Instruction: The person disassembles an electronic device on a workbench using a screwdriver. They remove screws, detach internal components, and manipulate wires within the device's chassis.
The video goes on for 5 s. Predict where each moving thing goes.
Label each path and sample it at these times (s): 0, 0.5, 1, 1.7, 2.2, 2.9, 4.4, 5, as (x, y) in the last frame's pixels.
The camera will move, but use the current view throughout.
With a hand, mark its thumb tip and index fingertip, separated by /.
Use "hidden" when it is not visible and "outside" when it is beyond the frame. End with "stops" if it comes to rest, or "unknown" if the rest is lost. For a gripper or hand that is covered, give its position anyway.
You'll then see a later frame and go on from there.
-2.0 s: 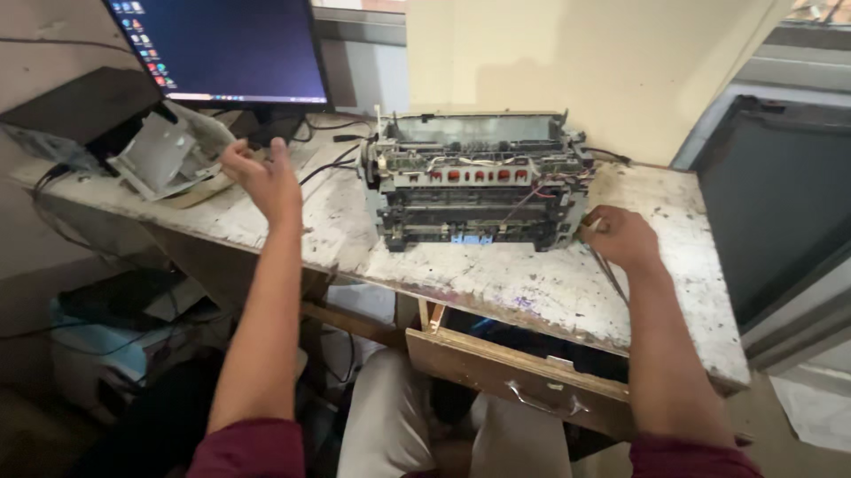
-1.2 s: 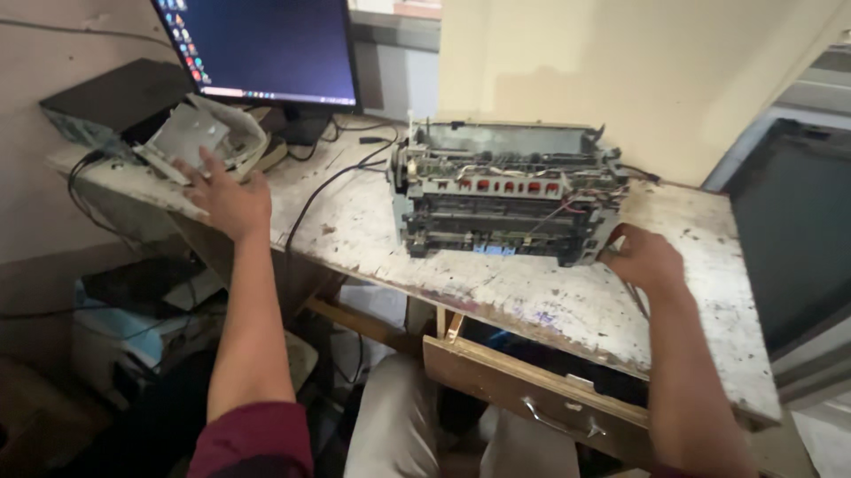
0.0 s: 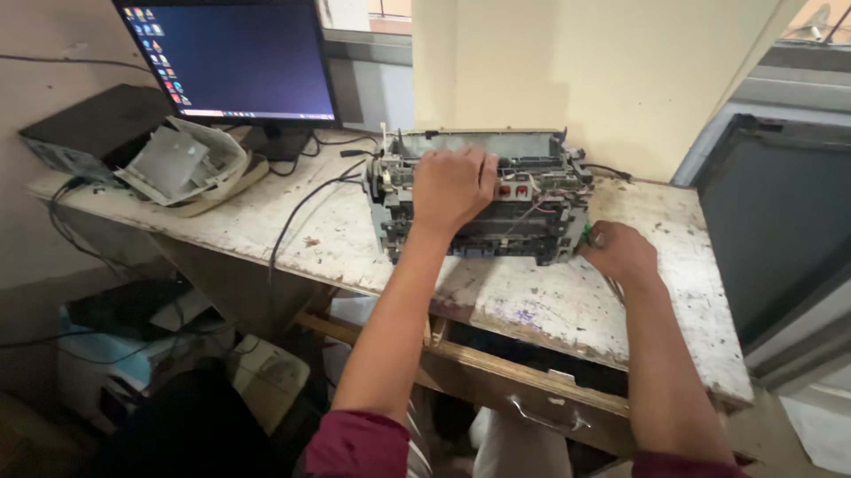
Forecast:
open printer chassis: (479, 195) (460, 200) (444, 210) (457, 218) (454, 211) stops
red wire with white connector: (545, 207) (545, 207) (545, 207) (545, 207) (545, 207) (509, 241) (497, 243) (498, 245)
left hand: (493, 157)/(477, 169) (476, 165)/(463, 170) (444, 177)/(440, 175) (457, 182)/(455, 181) (495, 261)/(494, 250) (500, 251)/(489, 244) (496, 258)/(495, 261) (474, 253)/(482, 260)
right hand: (580, 250)/(592, 239) (582, 245)/(595, 237) (576, 247)/(596, 242) (571, 238)/(593, 235) (570, 238)/(593, 233) (570, 238)/(593, 231) (571, 241)/(594, 236) (581, 216)/(601, 205)

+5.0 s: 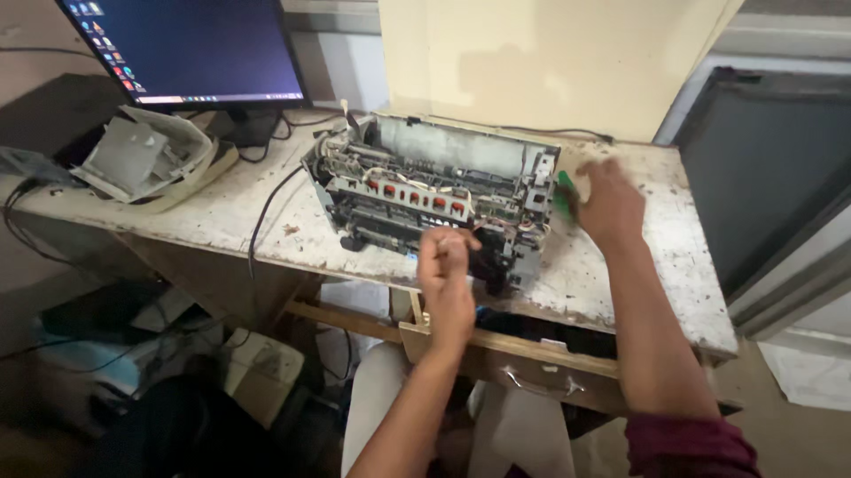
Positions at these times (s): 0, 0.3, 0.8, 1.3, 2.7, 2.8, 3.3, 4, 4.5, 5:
long green-handled screwdriver: hidden hidden (598, 241) (598, 241) (598, 241) (598, 241) (598, 241) (598, 241) (617, 207) (635, 211)
short green-handled screwdriver: (565, 202) (565, 202) (565, 202) (565, 202) (565, 202) (565, 202) (565, 202) (587, 211) (608, 200) (667, 188)
red wire with white connector: (487, 230) (480, 232) (478, 226) (493, 237) (539, 253) (542, 238) (528, 244) (508, 251) stops
left hand: (461, 239)/(469, 245) (475, 247)/(471, 245) (480, 244)/(478, 244) (489, 264)/(491, 269) (555, 312)/(555, 307) (574, 307)/(576, 301) (574, 173)/(584, 134) (542, 172)/(507, 176) (540, 170)/(513, 175) (542, 171)/(514, 172)
right hand: (564, 188)/(583, 175) (527, 224)/(528, 189) (500, 223)/(509, 190) (504, 224)/(513, 191) (511, 238)/(519, 190) (529, 239)/(528, 189) (561, 221)/(565, 191) (588, 237)/(602, 239) (616, 222)/(621, 220) (661, 212)/(669, 200)

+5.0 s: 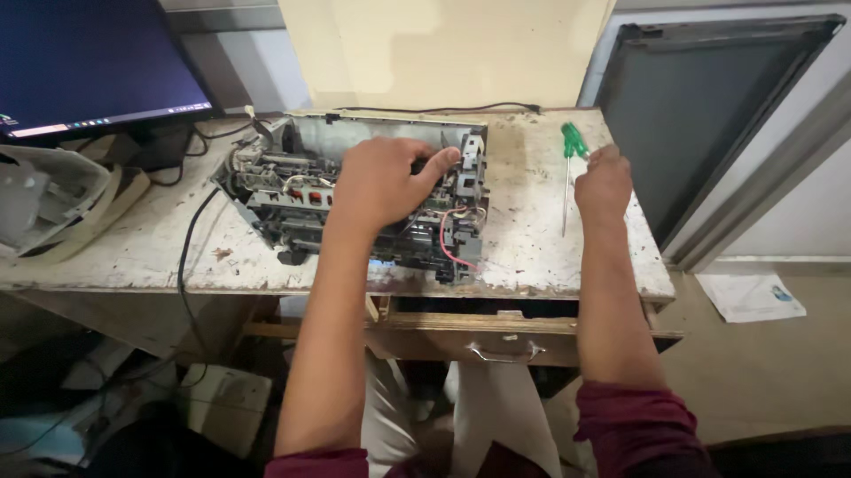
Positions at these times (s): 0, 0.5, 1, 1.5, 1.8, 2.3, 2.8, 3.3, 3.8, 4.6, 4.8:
long green-handled screwdriver: (566, 179) (566, 179) (545, 173) (610, 105) (601, 97) (579, 114) (577, 90) (583, 95) (591, 96) (519, 99) (508, 102)
left hand: (459, 154)/(435, 158) (454, 154)/(434, 166) (453, 155)/(431, 171) (444, 155)/(428, 161) (446, 155)/(427, 163) (445, 155)/(430, 164) (408, 140)/(404, 159) (401, 141)/(399, 166) stops
right hand: (591, 174)/(595, 161) (581, 182)/(588, 172) (546, 187)/(561, 190) (565, 131)/(534, 149) (568, 136)/(547, 141) (553, 139)/(535, 142) (504, 172)/(489, 175) (500, 175)/(493, 176) (505, 173)/(495, 174) (479, 174)/(478, 185) (474, 168)/(475, 185)

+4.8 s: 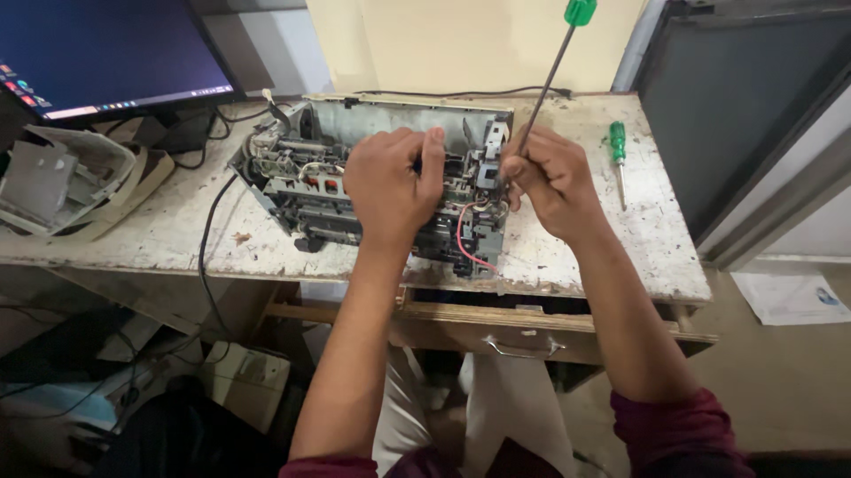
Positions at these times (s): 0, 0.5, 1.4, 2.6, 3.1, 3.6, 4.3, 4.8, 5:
long green-handled screwdriver: (548, 85) (484, 71) (527, 144) (531, 132) stops
left hand: (436, 127)/(430, 156) (441, 130)/(432, 153) (417, 241)/(406, 236) (407, 155)/(418, 150) (409, 156)/(420, 148) (373, 158)/(387, 161) stops
right hand: (507, 157)/(507, 175) (490, 159)/(505, 169) (539, 162)/(548, 168) (514, 149)/(509, 135) (519, 153)/(510, 141) (498, 170)/(490, 162) (501, 168)/(498, 167) (492, 162)/(488, 159) (495, 162)/(489, 158)

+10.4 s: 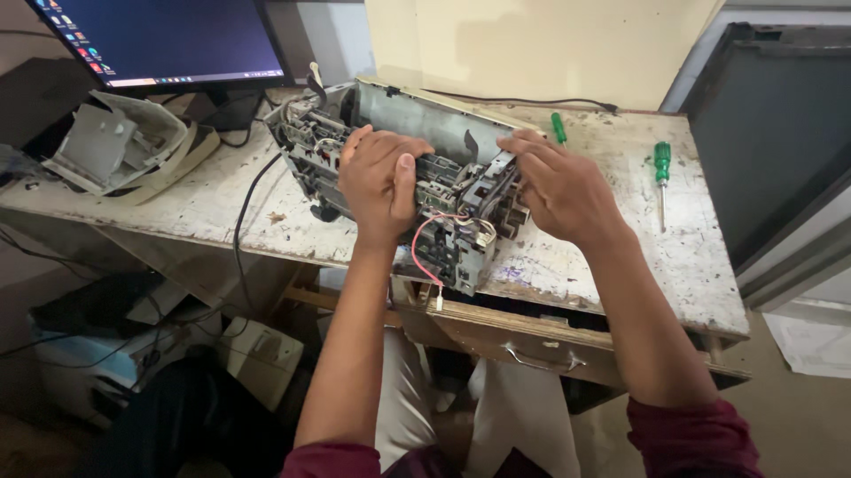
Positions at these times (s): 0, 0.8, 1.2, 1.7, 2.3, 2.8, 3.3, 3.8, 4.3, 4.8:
right hand: (533, 177)/(522, 166) (521, 184)/(518, 170) (525, 190)/(521, 177) (530, 175)/(524, 168) (522, 157)/(528, 160) (530, 171)/(533, 172) (529, 168)/(538, 160) (534, 168)/(573, 159) (528, 172)/(577, 171) (544, 190)/(558, 172)

